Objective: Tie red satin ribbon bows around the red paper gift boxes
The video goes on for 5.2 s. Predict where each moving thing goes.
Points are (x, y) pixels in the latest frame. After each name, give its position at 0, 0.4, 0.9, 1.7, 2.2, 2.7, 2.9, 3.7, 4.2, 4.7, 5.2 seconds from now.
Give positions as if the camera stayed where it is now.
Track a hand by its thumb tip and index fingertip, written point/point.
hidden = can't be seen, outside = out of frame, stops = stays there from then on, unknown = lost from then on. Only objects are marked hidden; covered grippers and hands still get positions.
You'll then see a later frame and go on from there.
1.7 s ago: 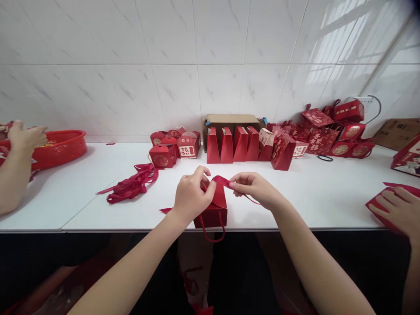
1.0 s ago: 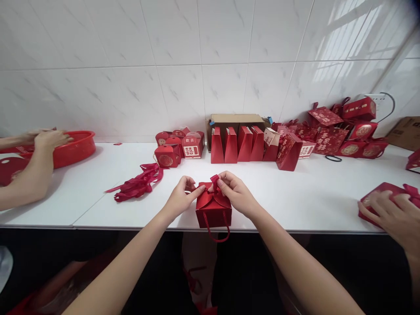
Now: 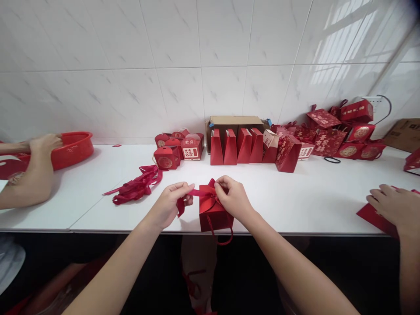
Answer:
red satin ribbon: (202, 192) (216, 174) (212, 187) (209, 187) (214, 184) (215, 193) (214, 195) (208, 200) (209, 199) (211, 199) (213, 201)
left hand: (196, 186)/(188, 197) (216, 157)/(220, 157) (207, 191)/(205, 195) (207, 193)/(206, 195) (212, 195)/(212, 191) (210, 195)/(212, 194) (210, 194)/(213, 194) (197, 194)/(200, 197) (206, 195)/(200, 204) (212, 194)/(203, 199) (216, 196)/(215, 199)
right hand: (216, 185)/(215, 190) (210, 190)/(213, 199) (213, 185)/(217, 183) (215, 192)/(211, 193) (213, 188)/(210, 194) (224, 194)/(220, 192) (222, 193)/(222, 186) (223, 197)/(205, 197) (225, 199)/(209, 208) (225, 200)/(209, 211) (223, 194)/(221, 194)

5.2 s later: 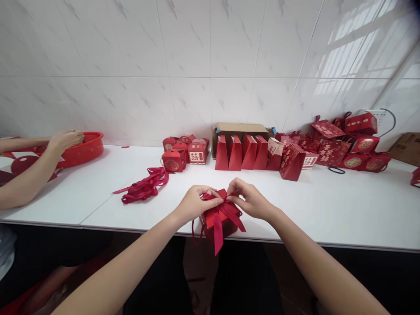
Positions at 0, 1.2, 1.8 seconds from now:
left hand: (224, 199)/(222, 202) (224, 204)/(218, 207) (224, 206)/(215, 208)

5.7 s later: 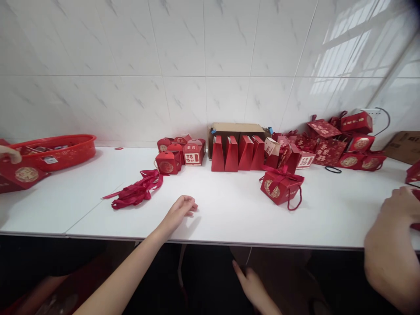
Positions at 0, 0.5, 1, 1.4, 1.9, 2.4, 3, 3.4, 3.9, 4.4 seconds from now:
red hexagonal gift box with cord handle: (281, 187) (281, 187) (281, 187) (281, 187) (281, 187) (281, 187) (284, 189) (288, 204) (285, 202) (243, 178)
red satin ribbon: (283, 176) (283, 176) (283, 176) (283, 176) (283, 176) (283, 176) (286, 178) (290, 192) (288, 191) (244, 169)
red tapered gift box: (218, 155) (218, 155) (217, 151) (220, 154) (224, 163) (235, 163) (249, 162) (263, 162) (287, 166) (287, 166)
red tapered gift box: (232, 155) (232, 155) (232, 155) (233, 154) (240, 163) (252, 164) (268, 162) (283, 162) (310, 164) (310, 164)
red tapered gift box: (245, 154) (245, 154) (245, 154) (246, 153) (256, 161) (271, 159) (287, 157) (303, 161) (330, 164) (330, 164)
red tapered gift box: (258, 153) (258, 153) (258, 153) (259, 152) (273, 156) (287, 156) (305, 159) (321, 162) (346, 164) (346, 164)
red and cream tapered gift box: (271, 153) (271, 153) (269, 152) (271, 154) (287, 158) (306, 160) (324, 163) (342, 164) (367, 164) (367, 164)
red floral tapered gift box: (289, 157) (287, 156) (283, 159) (286, 160) (300, 167) (324, 157) (340, 157) (360, 157) (383, 156) (383, 156)
left hand: (195, 199)/(194, 202) (219, 175)/(206, 165) (225, 164)/(215, 152) (222, 163)/(220, 158) (226, 173)/(224, 167) (238, 174)/(235, 168) (253, 173)/(250, 166) (267, 174)/(261, 166) (276, 173)/(269, 170) (223, 189)/(225, 184)

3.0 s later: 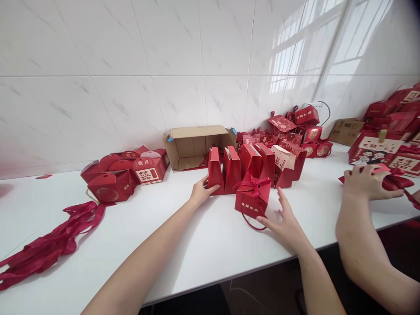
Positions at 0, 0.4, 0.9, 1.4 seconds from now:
red hexagonal gift box with cord handle: (253, 197) (258, 215) (255, 212) (211, 191)
red satin ribbon: (254, 185) (259, 201) (257, 200) (211, 180)
red tapered gift box: (215, 172) (231, 169) (254, 168) (254, 168)
red tapered gift box: (232, 171) (248, 167) (274, 165) (274, 165)
red tapered gift box: (250, 163) (266, 164) (290, 163) (290, 163)
red tapered gift box: (266, 163) (282, 164) (304, 161) (304, 161)
red and cream tapered gift box: (283, 166) (300, 164) (321, 160) (321, 160)
red floral tapered gift box: (296, 161) (314, 158) (333, 153) (333, 153)
left hand: (219, 185)/(216, 176) (234, 182)/(228, 175) (243, 180)/(238, 176) (184, 214)/(189, 204)
right hand: (261, 214)/(277, 188) (261, 227)/(281, 196) (258, 225)/(277, 197) (208, 215)/(219, 206)

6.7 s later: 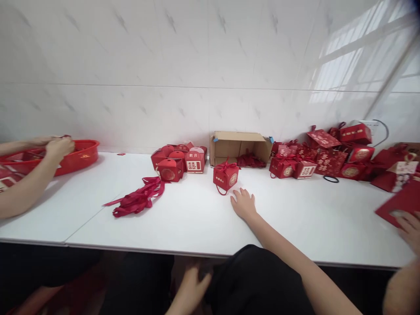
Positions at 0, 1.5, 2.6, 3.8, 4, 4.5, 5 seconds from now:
bunch of red satin ribbons: (138, 199) (147, 204) (144, 207) (141, 209) (140, 209) stops
red satin ribbon: hidden (166, 213) (169, 214) (175, 197) (174, 198) (176, 197) (176, 208)
left hand: (213, 270)/(214, 260) (160, 216)/(161, 209) (170, 218)/(170, 219) (172, 219)/(181, 216) (172, 220)/(181, 218) (170, 220)/(179, 216) (148, 214)/(157, 207)
right hand: (233, 197)/(234, 192) (174, 212)/(169, 214) (174, 207)/(171, 223) (175, 182)/(173, 190) (174, 183)/(172, 191) (175, 182)/(172, 189) (164, 195)/(160, 203)

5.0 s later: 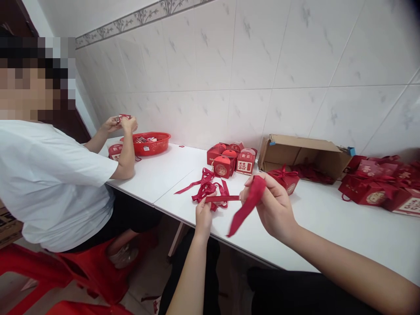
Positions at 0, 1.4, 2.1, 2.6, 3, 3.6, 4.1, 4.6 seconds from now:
bunch of red satin ribbons: (210, 192) (245, 194) (268, 194) stops
red satin ribbon: (244, 198) (252, 222) (239, 212) (228, 203) (253, 220) (249, 227) stops
red hexagonal gift box with gold emblem: (224, 166) (224, 166) (226, 163) (228, 190) (228, 210) (224, 214) stops
left hand: (211, 197)/(216, 192) (248, 199)/(242, 189) (231, 163)/(214, 156) (222, 197)/(221, 184) (225, 217)/(221, 186) (223, 209)/(230, 197) (225, 202)/(231, 197) (227, 204)/(234, 199)
right hand: (257, 182)/(250, 189) (217, 311)/(219, 307) unknown

